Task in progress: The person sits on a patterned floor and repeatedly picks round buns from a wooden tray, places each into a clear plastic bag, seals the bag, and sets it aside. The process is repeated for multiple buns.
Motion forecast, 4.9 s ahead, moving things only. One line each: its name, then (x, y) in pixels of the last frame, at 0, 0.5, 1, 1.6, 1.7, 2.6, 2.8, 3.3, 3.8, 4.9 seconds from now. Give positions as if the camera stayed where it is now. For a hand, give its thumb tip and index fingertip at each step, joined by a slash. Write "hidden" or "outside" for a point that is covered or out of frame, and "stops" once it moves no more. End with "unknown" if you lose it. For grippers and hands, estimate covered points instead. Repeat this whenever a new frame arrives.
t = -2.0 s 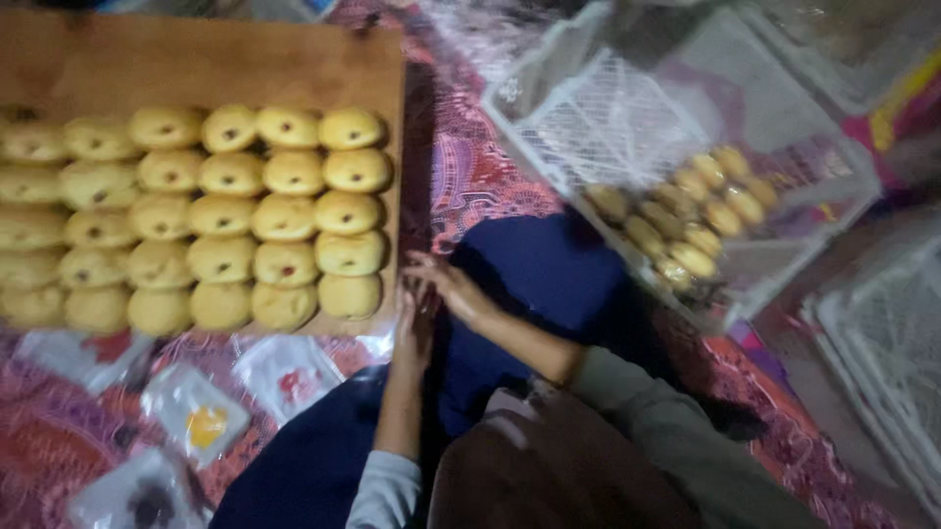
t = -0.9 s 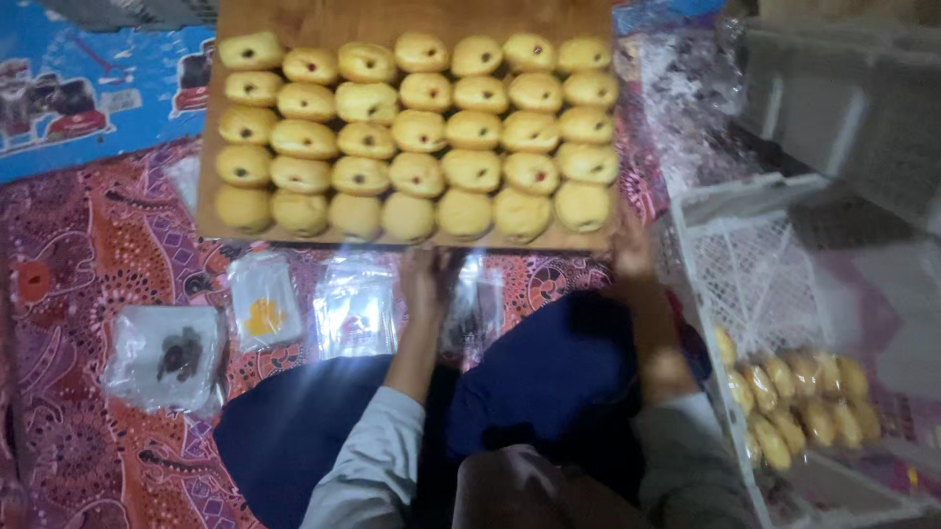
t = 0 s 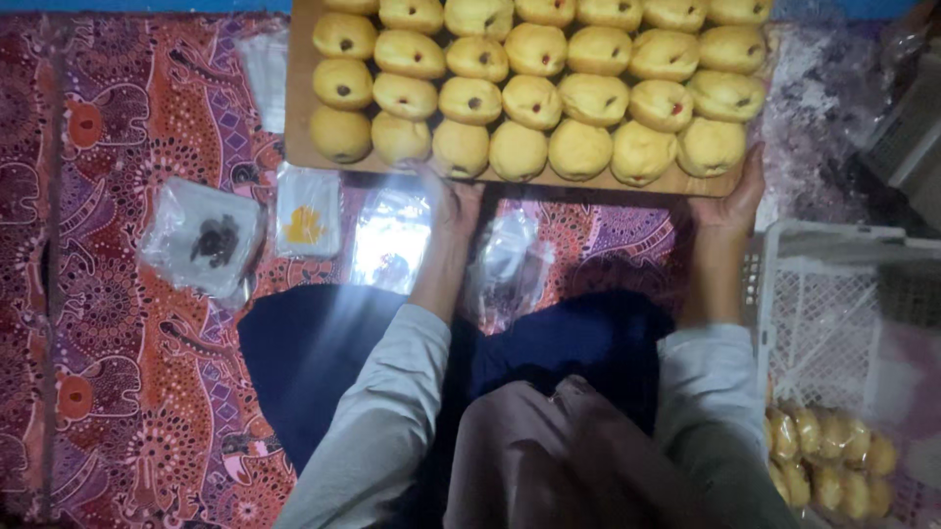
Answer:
wooden tray of buns: (529, 59) (532, 89) stops
round yellow bun: (712, 145) (712, 145) (712, 145) (712, 145) (712, 145) (723, 142) (720, 196) (530, 226) (340, 410) (256, 452)
clear printed plastic bag: (507, 264) (521, 259) (523, 248) (526, 260) (527, 251) (559, 188) (536, 181) (516, 209) (369, 371) (289, 417)
left hand: (407, 160)/(450, 130) (521, 246)/(526, 232) (520, 250)/(503, 227) (512, 247)/(513, 244) (516, 242)/(516, 240) (520, 161)/(544, 148) (489, 155)/(524, 145) (547, 308)/(467, 259) (373, 406)/(375, 391) (242, 477)/(240, 452)
right hand: (766, 139)/(722, 112) (695, 213)/(676, 197) (537, 255)/(544, 253) (551, 251)/(553, 234) (570, 246)/(576, 223) (690, 155)/(756, 125) (684, 212)/(730, 185) (511, 254)/(546, 197) (396, 378)/(375, 355) (337, 465)/(319, 416)

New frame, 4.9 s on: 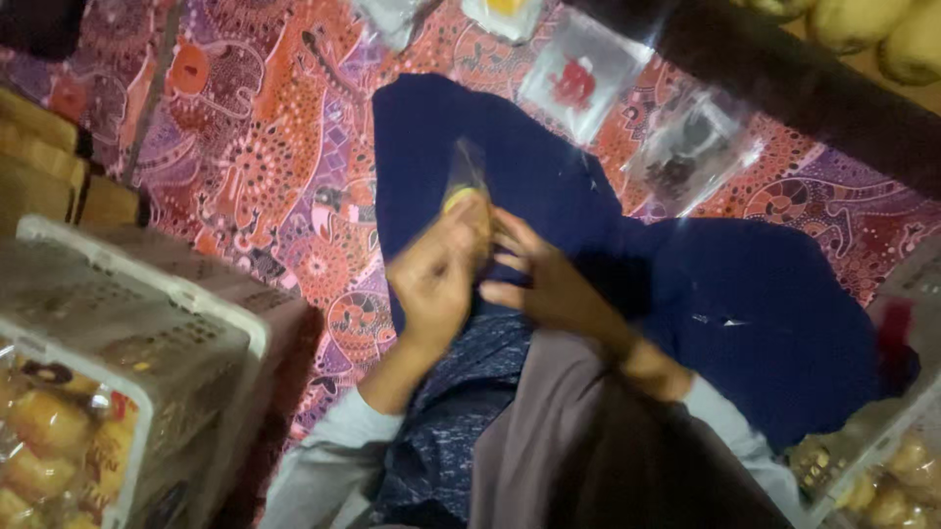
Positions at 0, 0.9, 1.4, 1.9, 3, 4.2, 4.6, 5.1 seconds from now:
round yellow bun: (466, 210) (472, 212) (781, 225) hidden (751, 254) stops
round yellow bun: outside outside outside outside outside outside (819, 149) (716, 150)
clear printed plastic bag: (466, 194) (463, 212) (769, 224) hidden (746, 257) stops
clear printed plastic bag: hidden hidden (756, 165) (728, 169) (915, 173) outside (826, 155) (728, 146)
left hand: (440, 227)/(439, 201) (454, 204)/(452, 230) (743, 163)/(760, 147) (720, 163)/(732, 157) (940, 112)/outside (922, 263)/(897, 159) (760, 188)/(750, 128) (697, 120)/(710, 96)
right hand: (502, 267)/(497, 210) (527, 195)/(536, 205) (837, 211)/(819, 215) (830, 163)/(846, 150) outside (924, 194)/outside (775, 192)/(876, 127) (716, 181)/(749, 140)

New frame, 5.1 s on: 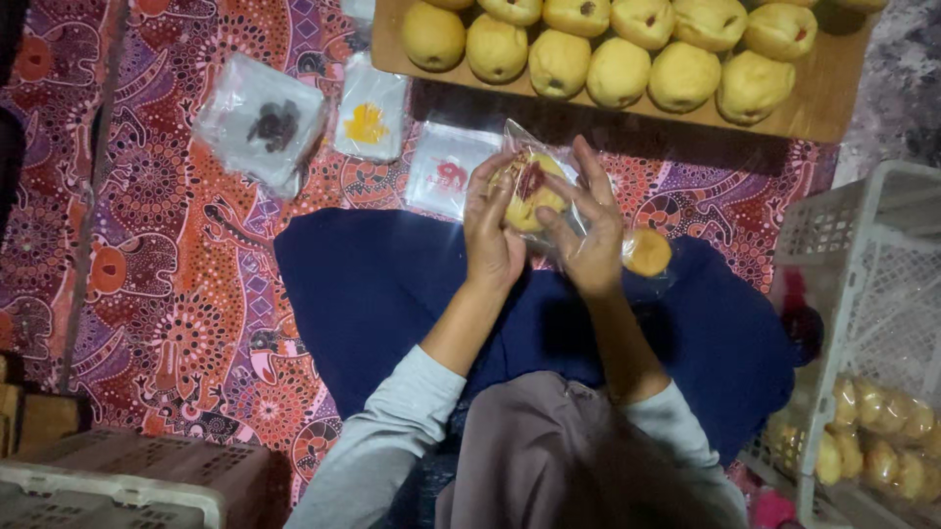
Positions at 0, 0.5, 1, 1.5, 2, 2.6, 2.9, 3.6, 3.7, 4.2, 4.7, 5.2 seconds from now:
round yellow bun: (647, 253) (647, 253) (647, 253) (647, 253) (647, 253) (647, 253) (647, 253) (647, 253) (647, 253) (639, 251) (630, 249) (621, 247)
round yellow bun: (532, 193) (523, 196) (470, 255) (356, 335) (369, 331) (378, 308) (401, 321) (413, 288) (459, 272) (658, 258) (656, 236) (751, 223)
clear printed plastic bag: (645, 256) (645, 256) (645, 256) (645, 256) (645, 256) (645, 256) (645, 256) (645, 256) (645, 256) (638, 254) (630, 252) (621, 250)
clear printed plastic bag: (537, 188) (529, 197) (473, 256) (358, 319) (373, 326) (380, 296) (404, 312) (408, 288) (451, 270) (652, 260) (650, 239) (736, 225)
left hand: (503, 178)/(508, 156) (471, 172)/(500, 154) (434, 235)/(436, 221) (312, 294)/(335, 285) (342, 289)/(352, 282) (340, 319)/(335, 297) (351, 296)/(369, 292) (396, 308)/(396, 320) (440, 291)/(440, 301) (652, 232)/(631, 237) (628, 234)/(630, 224) (632, 232)/(621, 231)
right hand: (543, 215)/(548, 179) (572, 217)/(570, 202) (492, 273)/(476, 234) (375, 313)/(370, 284) (356, 301)/(330, 279) (413, 316)/(398, 278) (417, 276)/(400, 280) (482, 254)/(499, 225) (494, 265)/(505, 238) (672, 249)/(670, 242) (744, 204)/(737, 228) (716, 238)/(745, 228)

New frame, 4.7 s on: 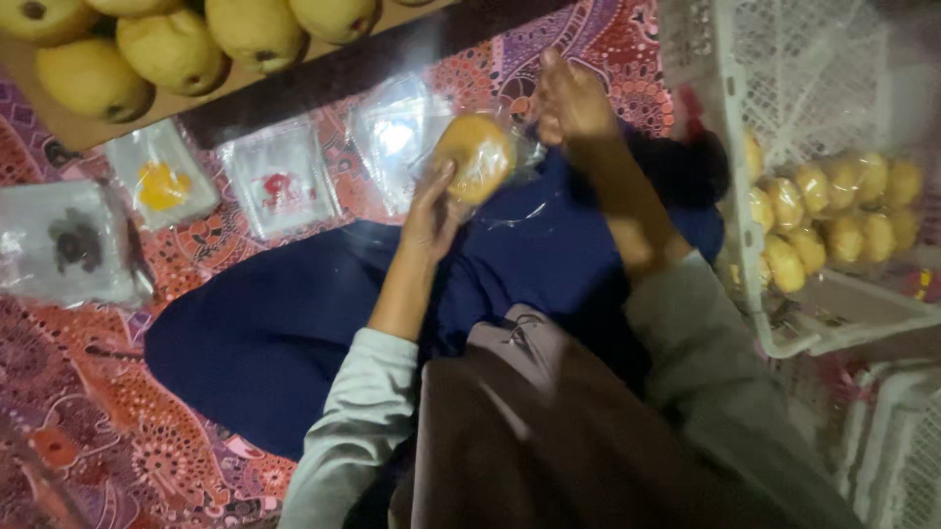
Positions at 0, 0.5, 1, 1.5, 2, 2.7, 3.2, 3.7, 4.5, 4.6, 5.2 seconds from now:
round yellow bun: (476, 167) (479, 162) (461, 163) (443, 179) (461, 177) (485, 175) (792, 143) hidden hidden hidden hidden
round yellow bun: (473, 157) (569, 72) (573, 74) (524, 106) (486, 133) (537, 165) (828, 116) hidden hidden hidden hidden
clear printed plastic bag: (477, 171) (480, 165) (462, 166) (440, 182) (458, 179) (482, 175) (789, 145) hidden hidden hidden hidden
clear printed plastic bag: (479, 156) (566, 77) (570, 77) (524, 108) (486, 136) (534, 166) (826, 116) hidden hidden hidden hidden
clear printed plastic bag: hidden hidden hidden hidden hidden (404, 158) (404, 158) (401, 150) (368, 29) (354, 28) outside
left hand: (452, 166)/(459, 144) (471, 147)/(466, 147) (459, 176)/(421, 149) (529, 103)/(508, 90) (476, 117)/(471, 102) (484, 168)/(466, 161) (423, 134)/(410, 121) (401, 152)/(406, 143) (446, 157)/(454, 148) (407, 138)/(357, 90) outside
right hand: (549, 56)/(556, 90) (552, 106)/(578, 72) (553, 113)/(601, 39) (542, 135)/(540, 88) (504, 130)/(531, 66) (526, 161)/(551, 98) (734, 116)/(822, 63) (802, 58)/outside (417, 99)/(415, 6) (414, 101)/outside outside

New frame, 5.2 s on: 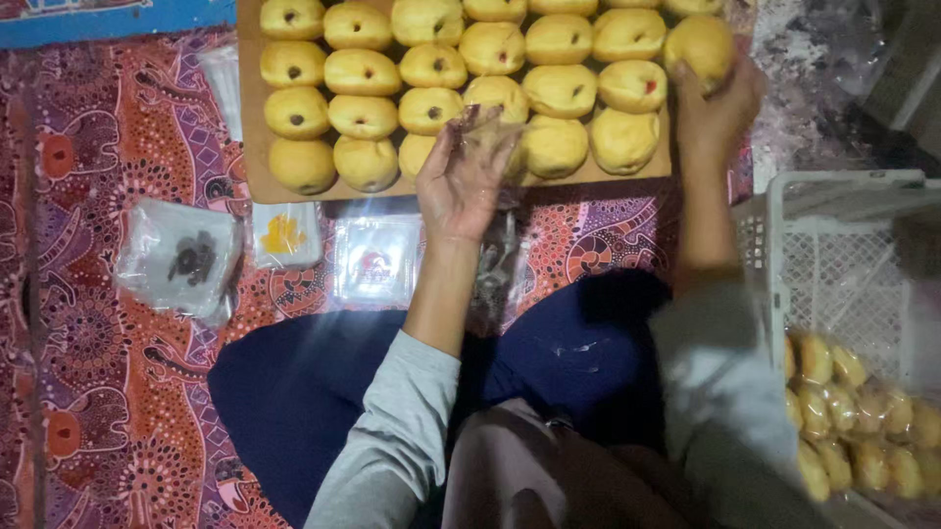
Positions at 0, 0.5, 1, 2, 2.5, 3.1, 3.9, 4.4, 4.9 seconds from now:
round yellow bun: (700, 51) (526, 162) (341, 339) (321, 406) (331, 439) (327, 410) (336, 433) (335, 423) (530, 297)
clear printed plastic bag: (482, 144) (518, 166) (321, 356) (292, 403) (304, 443) (304, 421) (316, 435) (321, 429) (519, 303)
left hand: (446, 131)/(465, 114) (557, 235)/(488, 181) (353, 390)/(351, 390) (264, 478)/(265, 464) (254, 447)/(266, 446) (250, 472)/(256, 476) (265, 474)/(262, 481) (260, 471)/(263, 479) (450, 307)/(441, 300)
right hand: (675, 68)/(725, 51) (505, 208)/(548, 146) (358, 365)/(338, 335) (345, 446)/(327, 415) (302, 406)/(300, 408) (324, 402)/(324, 394) (259, 440)/(283, 451) (413, 258)/(410, 253) (529, 300)/(522, 291)

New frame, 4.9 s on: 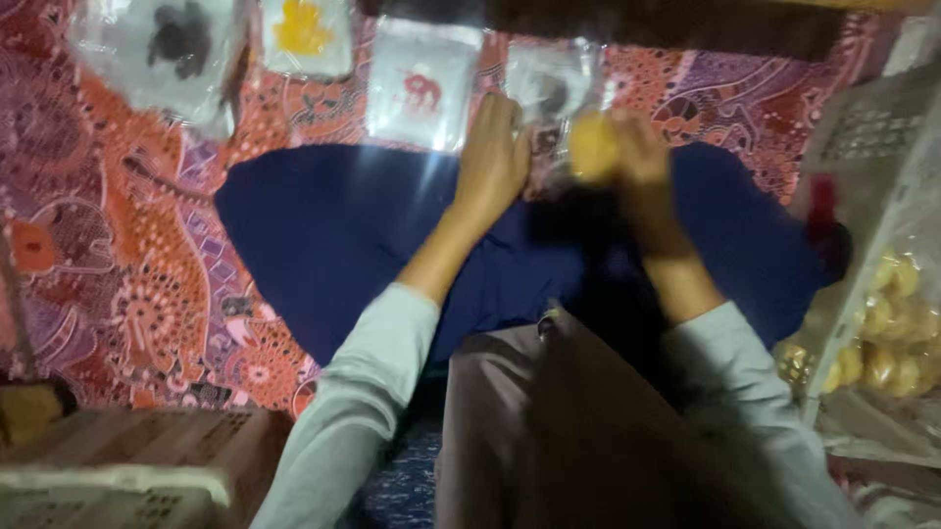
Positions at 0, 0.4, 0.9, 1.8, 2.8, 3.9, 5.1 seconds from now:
round yellow bun: (593, 147) hidden hidden (651, 168) stops
round yellow bun: hidden hidden hidden outside outside (311, 300) (313, 281)
clear printed plastic bag: (585, 150) hidden hidden (647, 177) stops
clear printed plastic bag: (551, 103) (570, 124) (599, 84) outside outside (277, 295) (302, 281)
left hand: (522, 133)/(514, 121) (555, 121)/(556, 109) (573, 68)/(559, 37) outside (624, 177)/(627, 118) (267, 299)/(270, 282) (238, 302)/(262, 307)
right hand: (612, 143)/(606, 132) (628, 107)/(677, 68) (646, 108)/(647, 77) outside (578, 43)/outside (412, 210)/(396, 196) (362, 229)/(375, 243)

